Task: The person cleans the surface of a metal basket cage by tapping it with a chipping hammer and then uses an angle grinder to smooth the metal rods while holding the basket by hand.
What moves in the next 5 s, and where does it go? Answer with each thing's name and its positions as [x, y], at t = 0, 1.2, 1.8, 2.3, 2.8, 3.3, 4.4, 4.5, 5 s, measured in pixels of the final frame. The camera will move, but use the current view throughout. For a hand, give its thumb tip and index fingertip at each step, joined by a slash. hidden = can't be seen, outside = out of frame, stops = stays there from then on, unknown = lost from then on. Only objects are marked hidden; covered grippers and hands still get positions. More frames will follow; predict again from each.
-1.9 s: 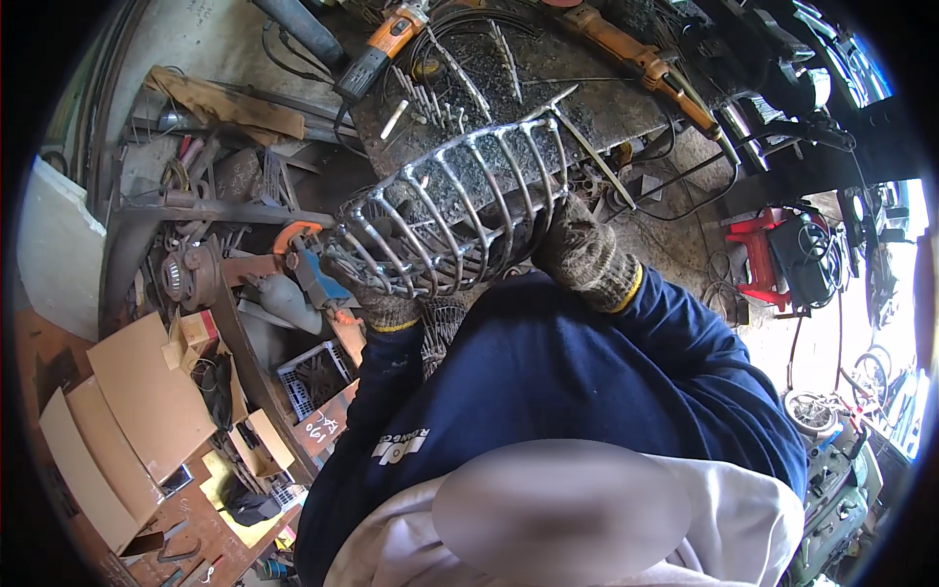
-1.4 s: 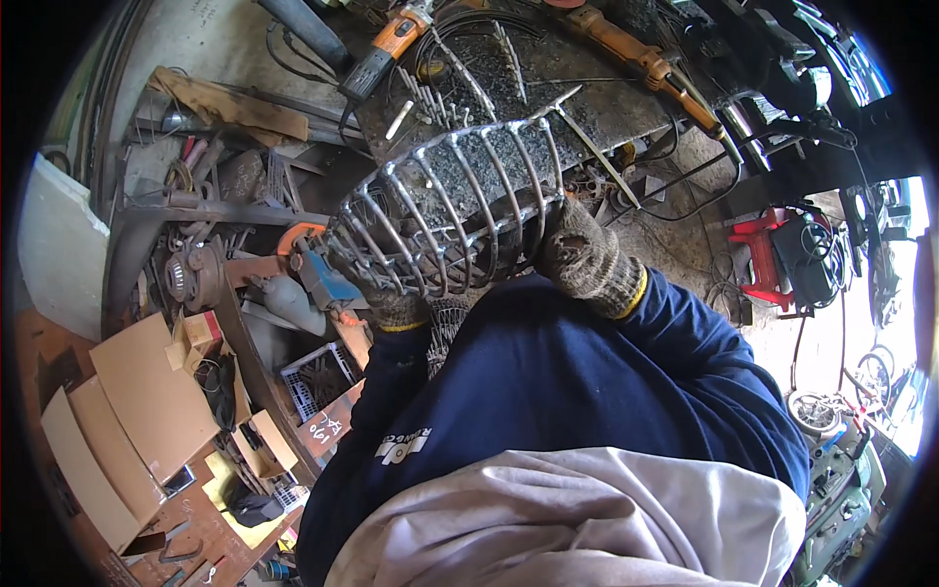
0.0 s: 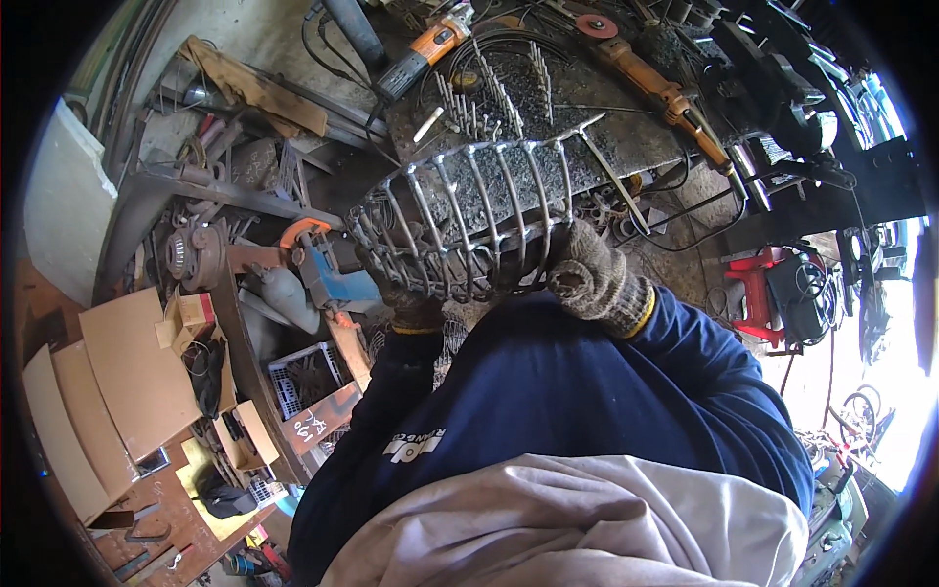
metal rod basket cage: [462, 220] [440, 204] [447, 166] [485, 166] [543, 225] [531, 221] [506, 240] [502, 242] [504, 230]
chipping hammer: [606, 167] [606, 167] [606, 167] [606, 167] [606, 167] [606, 167] [612, 150] [614, 151] [639, 170]
left hand: [366, 252]/[389, 215] [352, 260]/[363, 236] [402, 230]/[428, 228] [500, 239]/[458, 184] [532, 223]/[481, 168] [481, 201]/[455, 189] [455, 216]/[443, 218] [455, 219]/[443, 226] [465, 222]/[447, 226]
right hand: [546, 279]/[504, 251] [517, 231]/[492, 196] [505, 224]/[495, 199] [534, 224]/[519, 182] [615, 139]/[607, 115] [630, 201]/[632, 185] [611, 183]/[623, 185] [611, 180]/[621, 184] [637, 215]/[627, 201]

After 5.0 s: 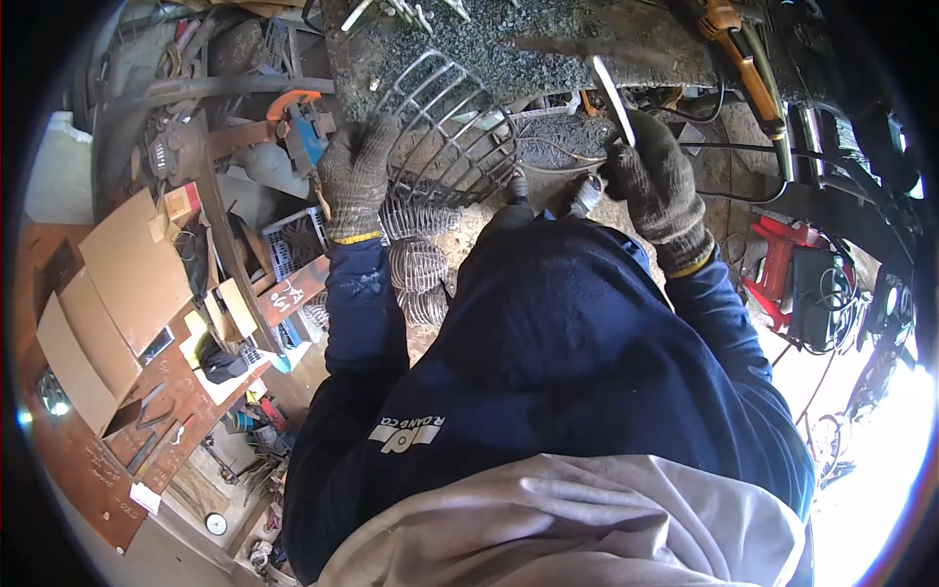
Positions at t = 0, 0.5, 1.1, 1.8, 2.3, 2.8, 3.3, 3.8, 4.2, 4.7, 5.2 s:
chipping hammer: [607, 88] [534, 111] [542, 127] [525, 128] [531, 102] [531, 103] [519, 98] [496, 97] [514, 90] [513, 90] [500, 80]
right hand: [613, 145]/[610, 121] [561, 156]/[559, 145] [564, 169]/[571, 164] [561, 167]/[565, 155] [556, 146]/[562, 142] [552, 153]/[557, 141] [549, 151]/[553, 133] [546, 147]/[548, 129] [545, 142]/[547, 135] [545, 138]/[545, 131] [529, 127]/[530, 109]

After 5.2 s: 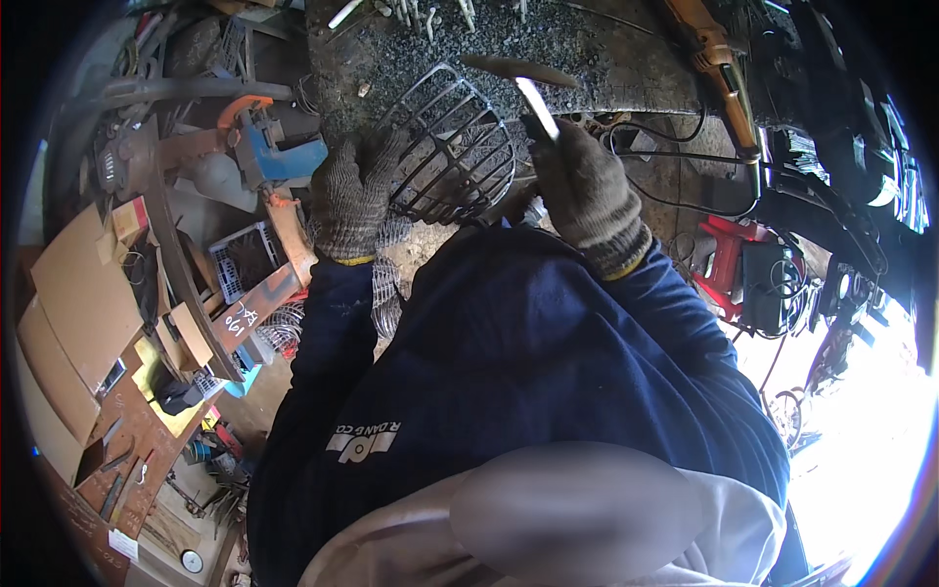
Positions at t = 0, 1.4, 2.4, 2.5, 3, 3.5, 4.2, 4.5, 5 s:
metal rod basket cage: [448, 144] [394, 119] stops
chipping hammer: [536, 104] [575, 115] [539, 135] [563, 132] [554, 136] [530, 132] [554, 130] [566, 133] [559, 141]
left hand: [397, 139]/[374, 140] [320, 113]/[306, 102] [328, 96]/[321, 105] [329, 98]/[318, 100] [305, 88]/[313, 101] [307, 95]/[311, 101] [315, 86]/[319, 100] [312, 86]/[318, 104] [312, 88]/[314, 97]
right hand: [533, 148]/[531, 128] [564, 169]/[556, 150] [542, 180]/[543, 175] [546, 177]/[547, 172] [545, 186]/[544, 165] [537, 177]/[529, 158] [534, 183]/[532, 169] [541, 180]/[537, 161] [540, 181]/[536, 177]

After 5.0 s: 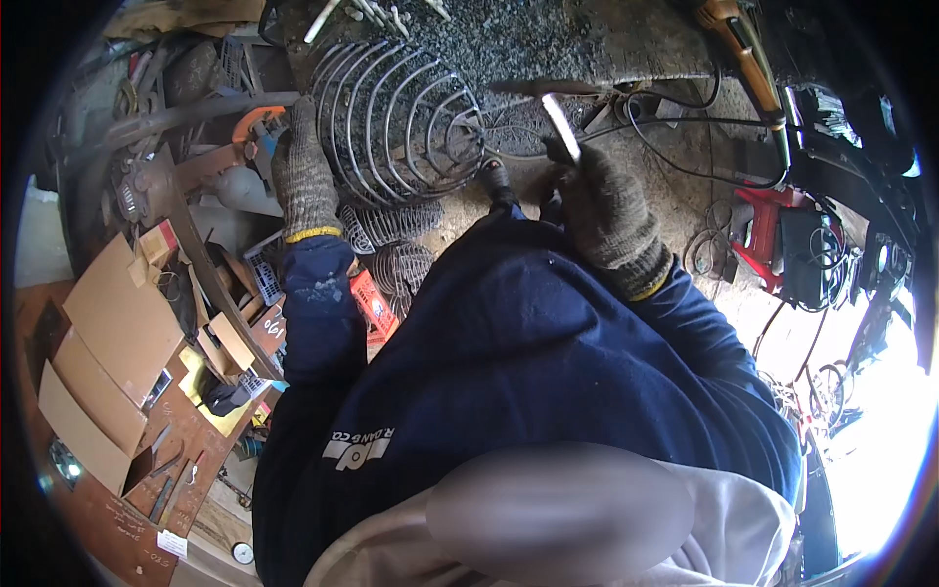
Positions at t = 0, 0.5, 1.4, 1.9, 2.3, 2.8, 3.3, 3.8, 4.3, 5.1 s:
metal rod basket cage: [398, 123] [395, 123] [392, 125] [394, 121] [398, 120] [401, 120] [405, 120] [398, 126] [343, 59] [412, 43]
chipping hammer: [559, 122] [556, 123] [539, 124] [548, 79] [522, 101] [559, 78] [505, 78] [587, 21] [615, 50] [615, 50]
left hand: [301, 106]/[309, 111] [301, 104]/[306, 113] [300, 106]/[303, 114] [304, 112]/[307, 116] [295, 120]/[300, 113] [315, 121]/[307, 116] [320, 113]/[314, 119] [308, 128]/[314, 124] [234, 30]/[238, 49] outside
right hand: [542, 168]/[541, 162] [552, 173]/[544, 173] [547, 173]/[538, 156] [539, 151]/[539, 123] [531, 163]/[528, 142] [538, 150]/[533, 118] [518, 132]/[515, 116] [601, 61]/[608, 42] [698, 51]/[738, 43] [722, 80]/[742, 69]

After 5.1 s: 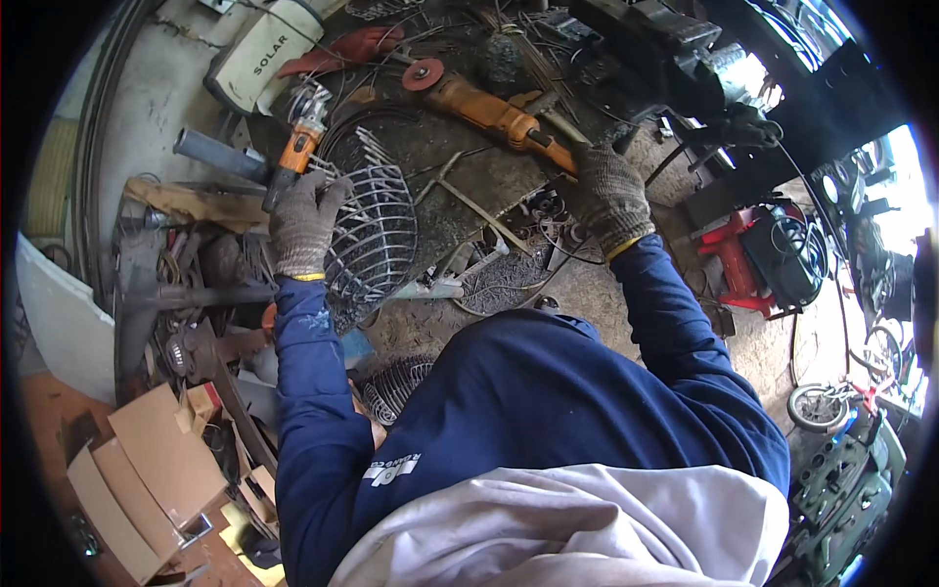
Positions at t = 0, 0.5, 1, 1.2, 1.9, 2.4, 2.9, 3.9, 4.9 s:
metal rod basket cage: [364, 242] [363, 229] [363, 229] [363, 229] [363, 229] [363, 229] [363, 229] [341, 263] [364, 331]
orange and black angle grinder: [296, 150] [296, 150] [314, 129] [321, 128] [326, 241] [450, 307] [529, 336] [547, 315] [444, 368]
left hand: [345, 184]/[325, 180] [284, 172]/[274, 166] [307, 175]/[286, 147] [320, 171]/[299, 149] [318, 339]/[307, 271] [421, 398]/[430, 348] [469, 411]/[489, 344] [309, 253]/[293, 251] [311, 333]/[311, 336]
right hand: [560, 177]/[576, 155] [566, 166]/[583, 137] [529, 281]/[558, 249] [492, 320]/[520, 293] [268, 320]/[331, 244] [388, 351]/[500, 323] [522, 363]/[557, 307] [533, 331]/[569, 267] [416, 399]/[443, 330]

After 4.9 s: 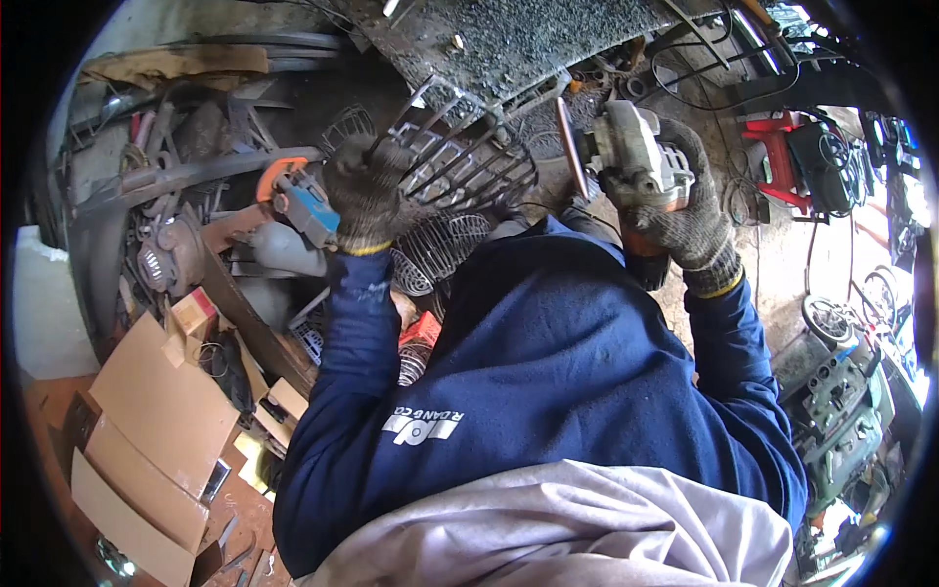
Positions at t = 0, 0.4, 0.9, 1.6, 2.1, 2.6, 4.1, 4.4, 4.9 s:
metal rod basket cage: [458, 147] [484, 139] [489, 131] [492, 136] [490, 136] [492, 132] [492, 132] [493, 134] [502, 131]
orange and black angle grinder: [640, 179] [623, 176] [616, 154] [604, 134] [590, 146] [589, 134] [588, 133] [589, 132] [623, 145]
left hand: [388, 143]/[379, 153] [421, 119]/[413, 113] [422, 109]/[410, 95] [426, 103]/[407, 95] [434, 105]/[426, 85] [436, 100]/[425, 94] [435, 99]/[425, 85] [437, 95]/[423, 93] [436, 108]/[426, 87]
right hand: [624, 218]/[649, 125] [608, 216]/[633, 131] [599, 201]/[626, 113] [588, 194]/[607, 94] [582, 184]/[595, 100] [583, 191]/[592, 92] [590, 186]/[593, 86] [586, 186]/[588, 86] [604, 205]/[626, 108]

